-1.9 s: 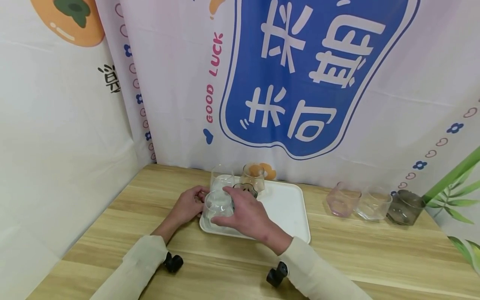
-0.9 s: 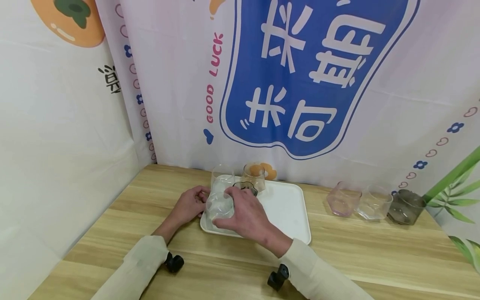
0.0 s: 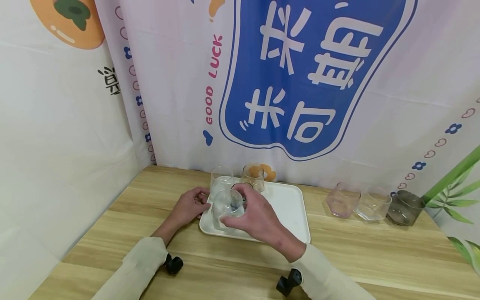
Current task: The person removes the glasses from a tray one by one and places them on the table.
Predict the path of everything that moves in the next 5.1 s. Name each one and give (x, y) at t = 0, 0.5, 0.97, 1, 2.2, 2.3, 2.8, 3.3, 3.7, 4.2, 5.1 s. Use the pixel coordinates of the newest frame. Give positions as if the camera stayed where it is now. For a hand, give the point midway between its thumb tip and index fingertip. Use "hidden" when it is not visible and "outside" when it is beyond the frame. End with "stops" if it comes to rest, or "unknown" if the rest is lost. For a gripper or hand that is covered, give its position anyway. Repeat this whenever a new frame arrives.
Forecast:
clear textured glass: (227, 209) (244, 208) (262, 208) (264, 208) (310, 193) (311, 193) (316, 192) stops
right hand: (221, 203) (234, 200) (253, 199) (255, 199) (301, 184) (303, 183) (308, 183) stops

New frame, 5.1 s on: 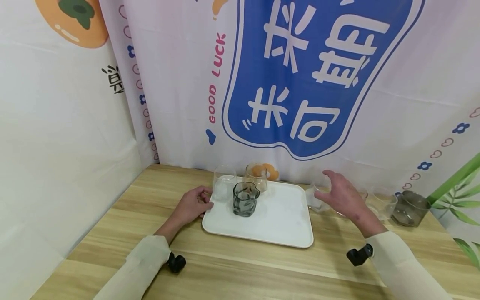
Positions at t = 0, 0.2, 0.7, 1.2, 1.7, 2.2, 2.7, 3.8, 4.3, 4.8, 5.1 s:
dark gray twisted glass: (245, 199) (245, 199) (245, 199) (245, 199) (245, 199) (246, 199) (245, 202) (245, 205) (252, 208) (272, 207) (290, 210)
right hand: (313, 182) (310, 179) (275, 189) (251, 192) (241, 192) (238, 192) (239, 195) (238, 199) (243, 202) (262, 200) (280, 202)

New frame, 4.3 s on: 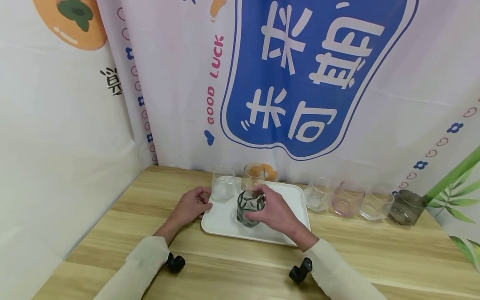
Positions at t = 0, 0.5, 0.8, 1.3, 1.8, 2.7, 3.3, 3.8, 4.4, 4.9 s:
dark gray twisted glass: (251, 208) (271, 207) (289, 210) (325, 214) (351, 219) (397, 227) (415, 234) stops
right hand: (242, 202) (261, 200) (279, 202) (313, 205) (340, 212) (390, 217) (410, 223) (412, 224) (414, 224) (416, 217)

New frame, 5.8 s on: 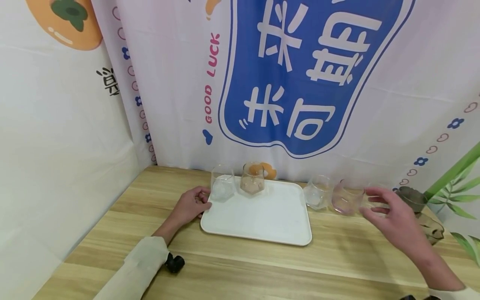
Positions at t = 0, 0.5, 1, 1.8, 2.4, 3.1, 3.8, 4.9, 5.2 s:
amber faceted glass: (252, 179) (252, 179) (252, 179) (252, 179) (253, 179) (252, 178) (254, 180) (290, 197) (316, 204)
right hand: (355, 199) (316, 195) (287, 187) (253, 176) (245, 172) (244, 172) (247, 173) (285, 191) (309, 199)

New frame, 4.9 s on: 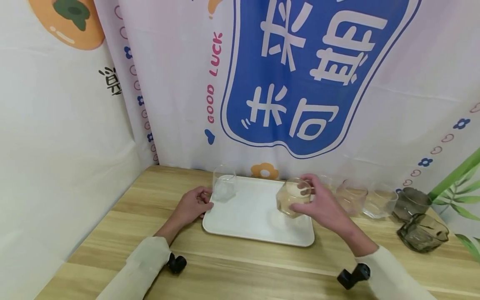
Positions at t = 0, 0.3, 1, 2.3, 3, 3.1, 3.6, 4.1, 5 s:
amber faceted glass: (293, 197) (320, 205) (365, 219) (382, 226) stops
right hand: (288, 192) (312, 199) (358, 214) (378, 215) (348, 202) (336, 202) (283, 198) (247, 189) (221, 174)

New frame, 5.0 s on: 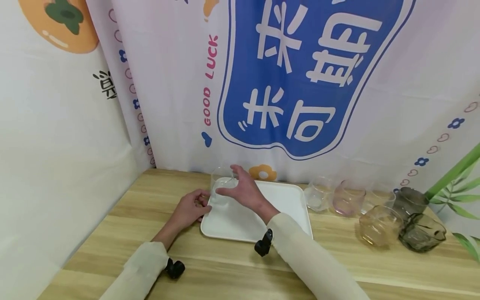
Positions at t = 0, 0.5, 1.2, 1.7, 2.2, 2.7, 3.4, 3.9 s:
clear faceted glass: (222, 186) (222, 185) (222, 185) (234, 184) (262, 193) (297, 209) (330, 219) (339, 220)
right hand: (218, 176) (216, 176) (214, 177) (226, 176) (251, 189) (286, 204) (321, 212) (330, 213)

